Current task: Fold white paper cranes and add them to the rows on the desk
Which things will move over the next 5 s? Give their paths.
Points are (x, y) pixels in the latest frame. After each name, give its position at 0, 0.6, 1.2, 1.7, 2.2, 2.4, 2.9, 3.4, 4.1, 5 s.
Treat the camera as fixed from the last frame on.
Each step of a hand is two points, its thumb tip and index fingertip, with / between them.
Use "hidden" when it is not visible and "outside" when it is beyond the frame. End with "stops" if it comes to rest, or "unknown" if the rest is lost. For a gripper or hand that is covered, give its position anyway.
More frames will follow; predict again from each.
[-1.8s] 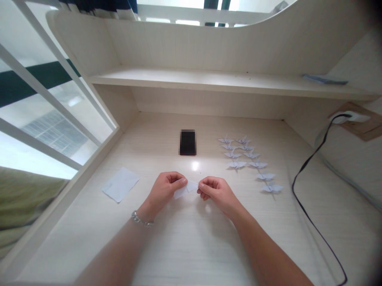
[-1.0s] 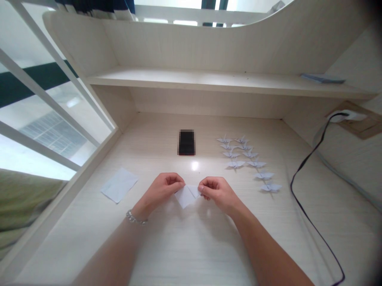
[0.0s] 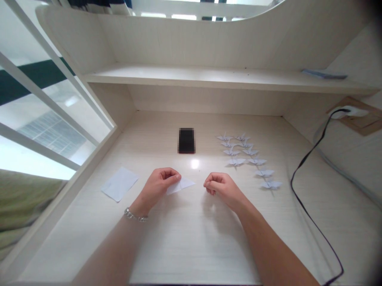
partly folded white origami paper: (181, 184) (174, 180) (178, 182) (184, 193) (183, 184) (187, 191) (181, 182) (186, 191) (181, 174) (186, 181)
left hand: (180, 176)/(180, 180) (175, 172)/(175, 176) (177, 174)/(178, 178) (186, 184)/(189, 188) (181, 176)/(181, 180) (187, 182)/(188, 186) (181, 173)/(181, 176) (180, 183)/(182, 186) (185, 176)/(180, 170) (176, 168)/(176, 164)
right hand: (207, 185)/(206, 187) (203, 173)/(201, 177) (189, 141)/(189, 141) (191, 186)/(191, 192) (198, 180)/(196, 182) (196, 187)/(194, 191) (200, 178)/(199, 181) (200, 182)/(201, 186) (199, 172)/(198, 179) (194, 183)/(193, 176)

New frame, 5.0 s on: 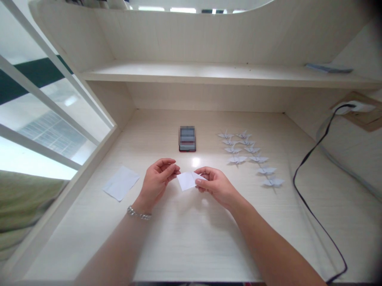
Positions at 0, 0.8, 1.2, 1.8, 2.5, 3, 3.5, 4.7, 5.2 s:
partly folded white origami paper: (188, 180) (192, 184) (189, 186) (189, 182) (192, 183) (189, 187) (190, 188) (188, 188) (189, 185)
left hand: (178, 168)/(177, 163) (191, 183)/(192, 179) (187, 180)/(189, 177) (186, 178)/(186, 176) (188, 180)/(190, 179) (190, 180)/(190, 176) (190, 180)/(191, 177) (190, 178)/(189, 174) (192, 180)/(189, 173)
right hand: (196, 182)/(194, 175) (195, 178)/(195, 179) (196, 180)/(192, 176) (198, 179)/(194, 175) (201, 176)/(195, 177) (194, 182)/(191, 181) stops

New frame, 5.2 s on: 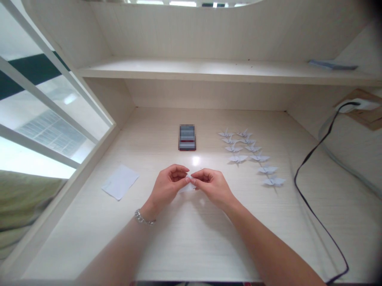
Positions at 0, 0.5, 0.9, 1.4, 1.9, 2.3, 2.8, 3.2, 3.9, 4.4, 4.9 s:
partly folded white origami paper: (189, 184) (188, 181) (188, 177) (188, 176) (188, 175) (186, 174) (187, 176) (189, 176) stops
right hand: (191, 181)/(191, 179) (192, 180)/(191, 178) (193, 178)/(194, 176) (195, 179)/(196, 173) (196, 178)/(195, 175) (203, 170)/(200, 167) (198, 174)/(196, 175) (198, 177)/(195, 176) (202, 173)/(199, 175) (197, 176)/(198, 181) (197, 177)/(198, 181)

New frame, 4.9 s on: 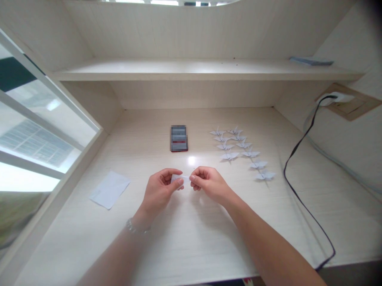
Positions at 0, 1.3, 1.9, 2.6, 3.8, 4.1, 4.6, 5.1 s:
partly folded white origami paper: (183, 180) (184, 184) (183, 186) (178, 181) (175, 178) (185, 187) (182, 177) (191, 191)
left hand: (185, 181)/(183, 174) (187, 181)/(185, 177) (184, 178)/(186, 179) (177, 174)/(175, 177) (171, 174)/(171, 174) (185, 181)/(184, 183) (177, 173)/(176, 173) (183, 188)/(186, 189)

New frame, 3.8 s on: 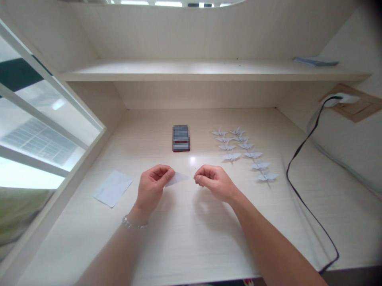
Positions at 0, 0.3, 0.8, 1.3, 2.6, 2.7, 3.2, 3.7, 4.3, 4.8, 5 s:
partly folded white origami paper: (177, 178) (187, 187) (184, 177) (194, 191) (188, 190) (187, 190) (187, 176) (189, 173) (186, 178) stops
left hand: (174, 173)/(173, 173) (187, 180)/(186, 182) (179, 172)/(179, 173) (185, 187)/(189, 189) (187, 181)/(189, 184) (188, 181)/(188, 185) (181, 173)/(183, 174) (187, 179)/(188, 182) (187, 181)/(187, 178) stops
right hand: (198, 178)/(196, 180) (194, 183)/(192, 186) (196, 175)/(195, 175) (197, 178)/(197, 182) (193, 182)/(192, 185) (193, 184)/(193, 187) (190, 178)/(191, 180) (191, 178)/(189, 177) (192, 181)/(191, 172) (194, 181)/(191, 179) (195, 184)/(191, 180)

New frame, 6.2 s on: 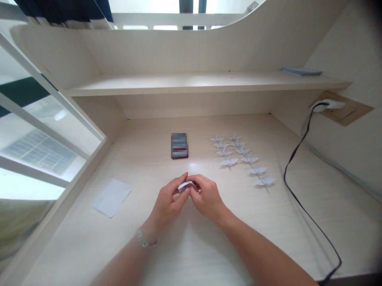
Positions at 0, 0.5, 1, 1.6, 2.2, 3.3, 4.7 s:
partly folded white origami paper: (187, 185) (190, 188) (191, 192) (190, 194) (184, 187) (184, 181) (186, 183)
left hand: (189, 190)/(189, 173) (181, 183)/(185, 179) (183, 187)/(185, 183) (185, 190)/(185, 186) (179, 183)/(178, 184) (188, 186)/(185, 177) (187, 187)/(186, 176)
right hand: (191, 186)/(184, 181) (195, 184)/(188, 181) (191, 189)/(186, 185) (189, 189)/(186, 188) (188, 184)/(188, 180) (190, 181)/(190, 172) (189, 179)/(189, 175)

